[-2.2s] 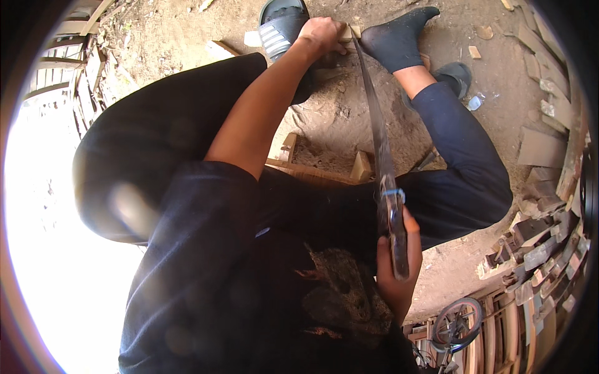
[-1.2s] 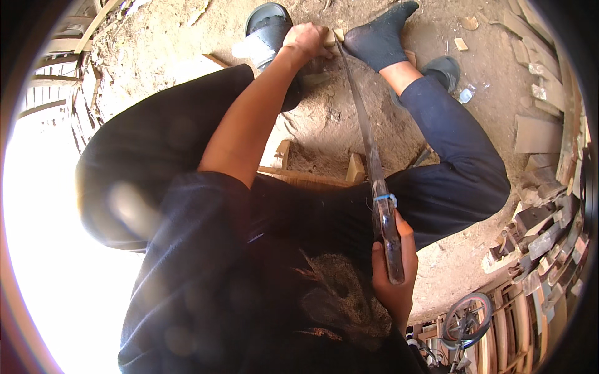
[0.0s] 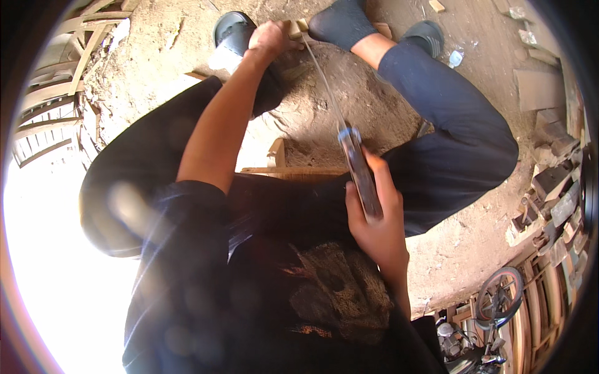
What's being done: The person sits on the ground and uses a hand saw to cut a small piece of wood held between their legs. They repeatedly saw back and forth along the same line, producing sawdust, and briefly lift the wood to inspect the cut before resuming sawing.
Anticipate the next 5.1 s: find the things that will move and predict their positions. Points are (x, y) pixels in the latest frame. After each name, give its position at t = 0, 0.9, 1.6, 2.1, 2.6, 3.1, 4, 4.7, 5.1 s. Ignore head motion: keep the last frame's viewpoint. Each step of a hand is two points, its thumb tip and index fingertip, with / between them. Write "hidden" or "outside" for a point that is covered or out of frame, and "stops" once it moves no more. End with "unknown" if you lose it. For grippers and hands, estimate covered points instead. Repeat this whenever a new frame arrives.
hand saw: (344, 129) (352, 156) (347, 162) (342, 129) (343, 144) (344, 149) (341, 129) (347, 131) (352, 154)
right hand: (357, 197)/(365, 157) (353, 213)/(366, 174) (357, 217)/(366, 182) (354, 197)/(361, 164) (353, 214)/(363, 173) (356, 208)/(366, 173) (354, 191)/(362, 154) (361, 199)/(365, 165) (355, 210)/(364, 176)

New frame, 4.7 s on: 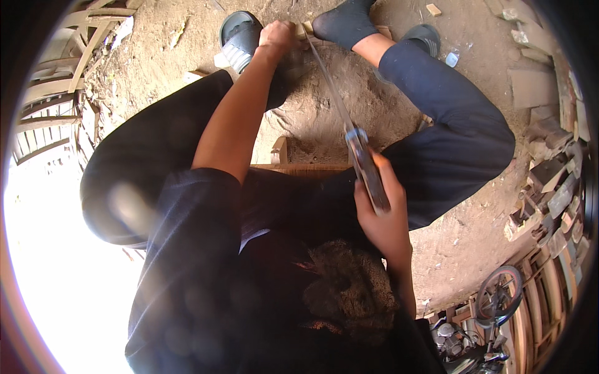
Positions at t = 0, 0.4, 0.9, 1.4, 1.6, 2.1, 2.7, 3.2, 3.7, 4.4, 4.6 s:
hand saw: (350, 126) (356, 148) (342, 136) (337, 131) (338, 126) (354, 151) (351, 127) (361, 145) (351, 120) (361, 143) (356, 159)
small wood block: (299, 30) (304, 30) (297, 31) (293, 32) (291, 31) (297, 31) (294, 31) (279, 28) (281, 31) stops
left hand: (301, 40)/(292, 33) (296, 47)/(280, 36) (301, 45)/(287, 37) (297, 40)/(284, 35) (300, 44)/(281, 35) (300, 42)/(285, 32) (300, 44)/(285, 33) (285, 44)/(274, 31) (292, 43)/(280, 32) stops
right hand: (366, 191)/(368, 159) (361, 203)/(369, 169) (355, 206)/(364, 166) (326, 199)/(353, 139) (329, 192)/(355, 135) (363, 212)/(378, 165) (361, 193)/(372, 142) (363, 203)/(379, 154) (357, 183)/(369, 140) (360, 205)/(374, 161) (365, 236)/(377, 185)

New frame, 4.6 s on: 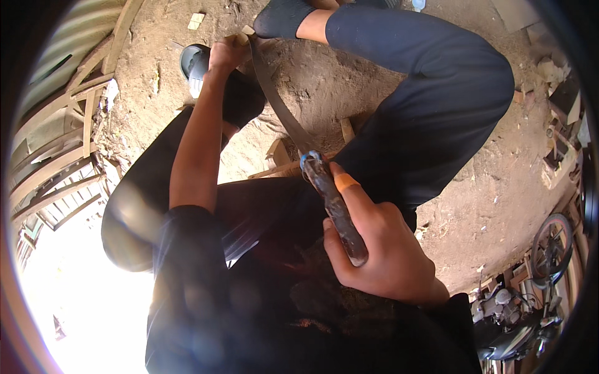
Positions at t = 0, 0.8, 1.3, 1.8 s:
hand saw: (304, 147) (309, 95) (305, 95) (282, 93)
left hand: (254, 48)/(240, 41) (257, 42)/(242, 35) (256, 38)/(252, 28) (265, 52)/(243, 39)
right hand: (339, 227)/(338, 167) (345, 150)/(347, 116) (343, 150)/(345, 115) (313, 144)/(317, 105)

